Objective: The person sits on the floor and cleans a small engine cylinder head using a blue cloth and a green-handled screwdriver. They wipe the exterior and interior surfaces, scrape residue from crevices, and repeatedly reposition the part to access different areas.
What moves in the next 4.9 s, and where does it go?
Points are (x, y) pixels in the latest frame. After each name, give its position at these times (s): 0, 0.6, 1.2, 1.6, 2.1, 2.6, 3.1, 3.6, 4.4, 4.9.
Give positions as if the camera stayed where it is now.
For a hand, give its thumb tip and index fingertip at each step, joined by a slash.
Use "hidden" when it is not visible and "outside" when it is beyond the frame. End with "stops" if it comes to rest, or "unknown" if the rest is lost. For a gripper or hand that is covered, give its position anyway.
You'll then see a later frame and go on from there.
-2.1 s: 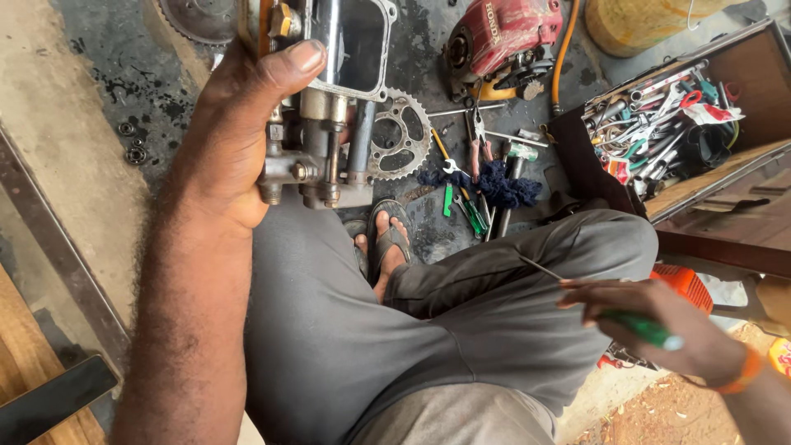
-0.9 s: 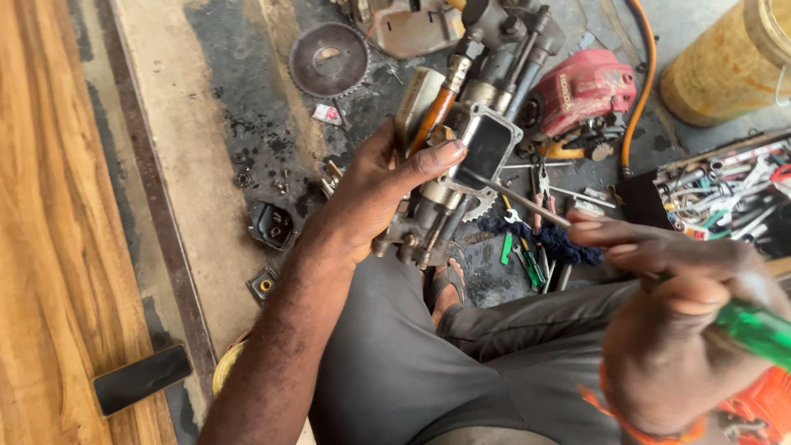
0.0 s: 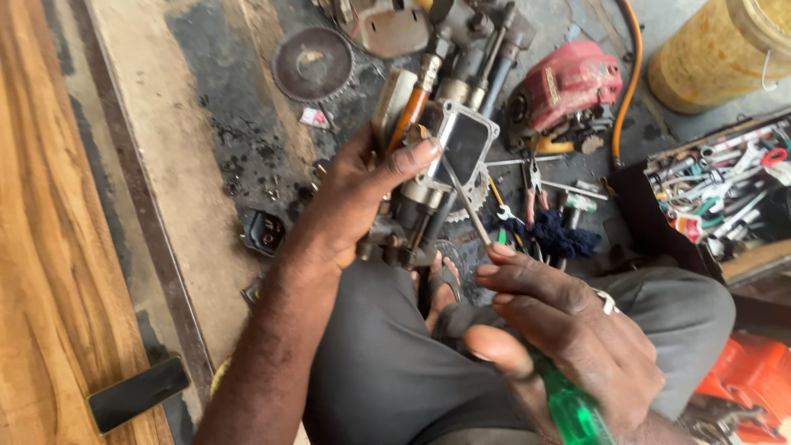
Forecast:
long green-handled screwdriver: (519, 315) (652, 305) (661, 283) (621, 277) (637, 271) (655, 285) (692, 228) (748, 243) (504, 260) (503, 261)
left hand: (425, 154)/(424, 128) (429, 147)/(435, 130) (440, 148)/(439, 134) (443, 155)/(440, 138) (426, 153)/(426, 143) (427, 147)/(427, 138) (430, 157)/(432, 141) (411, 153)/(428, 131) (371, 138)/(424, 129) (354, 148)/(412, 130)
right hand: (463, 334)/(506, 297) (674, 401)/(677, 326) (703, 335)/(653, 259) (663, 327)/(636, 253) (664, 307)/(627, 250) (672, 331)/(638, 266) (736, 267)/(652, 237) outside/(762, 277) (489, 246)/(499, 265) (500, 260)/(509, 256)

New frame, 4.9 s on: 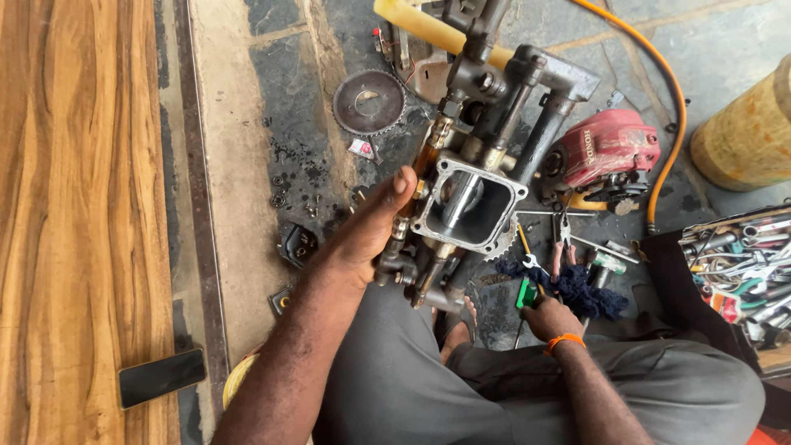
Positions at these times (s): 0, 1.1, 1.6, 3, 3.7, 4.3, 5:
metal engine cylinder head assembly: (476, 179) (486, 199) (479, 222) stops
long green-handled screwdriver: (523, 309) (492, 305) stops
dark blue cloth: (581, 292) (581, 292) (581, 292) (526, 295) (574, 268) (557, 247) (553, 243)
left hand: (398, 181)/(451, 171) (498, 189)/(479, 200) (470, 204)/(466, 226) (482, 217)/(469, 183) (560, 220)/(563, 241) (569, 160)/(562, 206) (577, 234)/(592, 264)
right hand: (521, 308)/(530, 306) (519, 270)/(518, 276) (519, 279)/(521, 287) (554, 276)/(546, 275) (603, 255)/(586, 249) (538, 298)/(528, 288) (595, 273)/(564, 245)

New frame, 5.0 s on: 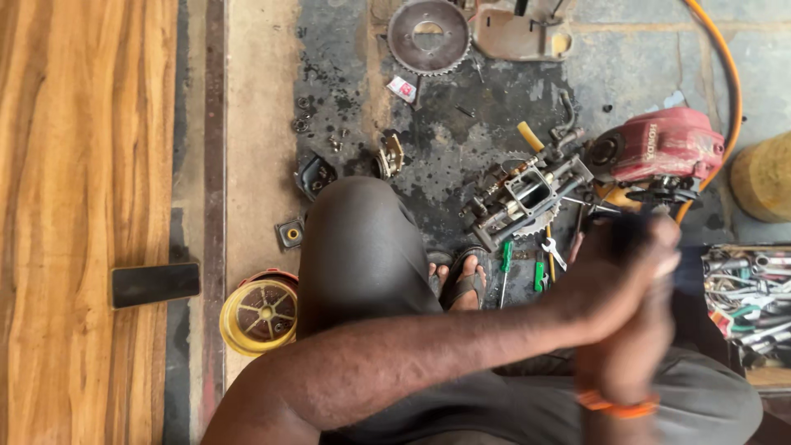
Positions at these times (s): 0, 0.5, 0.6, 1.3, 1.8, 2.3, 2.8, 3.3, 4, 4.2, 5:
dark blue cloth: (628, 235) (646, 259) (651, 260) hidden hidden hidden hidden hidden (512, 303) (512, 256) (528, 277)
left hand: (667, 231)/(649, 263) (534, 306)/(555, 256) (289, 228)/(314, 197) (292, 293)/(305, 284) (252, 254)/(224, 251) (252, 277)/(245, 281) (215, 298)/(191, 268) (204, 290)/(197, 279) (531, 242)/(501, 163) (513, 241)/(492, 164) (495, 249)/(482, 186)
right hand: (656, 274)/(624, 239) (664, 268)/(657, 270) (668, 264)/(658, 267) (500, 316)/(527, 315) (504, 308)/(538, 313) (523, 322)/(520, 318) (498, 320)/(530, 332) (498, 322)/(529, 335) (500, 279)/(498, 278) (520, 217)/(505, 224) (539, 257)/(529, 266)

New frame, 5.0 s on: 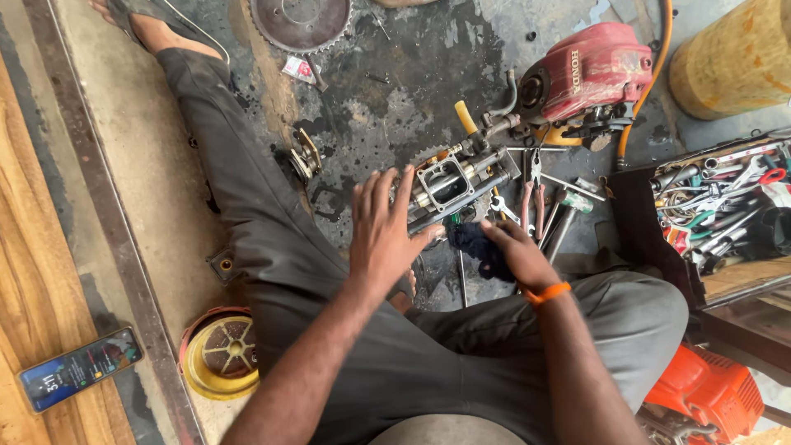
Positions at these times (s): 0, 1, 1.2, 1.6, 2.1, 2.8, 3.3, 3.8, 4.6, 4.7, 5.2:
metal engine cylinder head assembly: (450, 182) (451, 175) (454, 178) (452, 174) (450, 179) (452, 179) (449, 178) (457, 173) (459, 175) (459, 174) (462, 169)
dark blue cloth: (480, 247) (451, 177) (508, 159) (453, 159) (450, 159) (449, 168) (441, 169) (434, 178) (510, 269) (509, 282) (458, 208)
left hand: (437, 231)/(404, 169) (445, 231)/(414, 166) (448, 227)/(411, 163) (429, 215)/(409, 164) (445, 226)/(413, 163) (450, 227)/(415, 165) (452, 226)/(418, 161) (443, 229)/(386, 162) (438, 230)/(383, 173) (429, 216)/(383, 173) (437, 217)/(417, 214)
right hand: (487, 223)/(482, 232) (466, 193)/(461, 180) (511, 150)/(519, 138) (441, 183)/(439, 163) (462, 156)/(457, 143) (463, 161)/(448, 154) (451, 162)/(441, 154) (431, 208)/(423, 186) (508, 245)/(507, 234) (507, 261)/(502, 253) (457, 218)/(465, 213)

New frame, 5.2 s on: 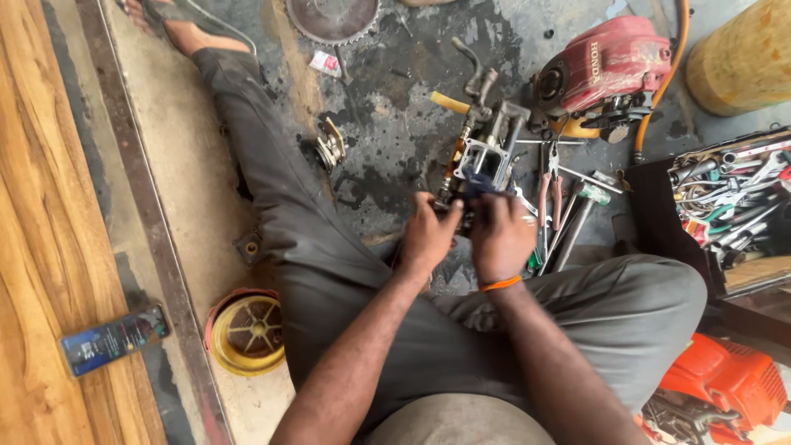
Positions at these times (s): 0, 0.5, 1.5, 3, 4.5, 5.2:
dark blue cloth: (478, 193) (482, 202) (527, 223) (467, 234) (590, 119) (504, 145)
left hand: (457, 204)/(437, 202) (460, 205)/(443, 201) (452, 175)/(421, 152) (480, 167)/(461, 127) (476, 165)/(470, 124) (479, 171)/(476, 129)
right hand: (477, 203)/(485, 198) (479, 220)/(484, 204) (540, 199)/(542, 191) (457, 235)/(453, 226) (588, 132)/(588, 122) (517, 151)/(507, 133)

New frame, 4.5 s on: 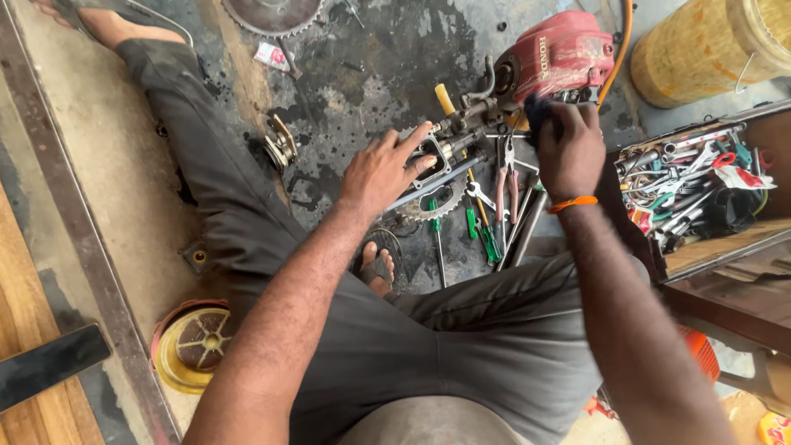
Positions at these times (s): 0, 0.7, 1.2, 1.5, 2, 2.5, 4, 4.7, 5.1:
dark blue cloth: (540, 115) (457, 142) (450, 153) (479, 146) (458, 137) (470, 112) (404, 179) (414, 175) (485, 214)
left hand: (431, 163)/(425, 120) (434, 169)/(430, 125) (438, 169)/(430, 124) (439, 166)/(433, 119) (430, 206)/(396, 128) (422, 193)/(353, 131) (408, 199)/(406, 194) stops
right hand: (539, 128)/(539, 117) (470, 149)/(460, 130) (446, 159)/(433, 145) (490, 160)/(482, 141) (455, 155)/(443, 136) (479, 109)/(475, 93) (407, 182)/(422, 169) (418, 178)/(429, 161) (505, 184)/(498, 184)

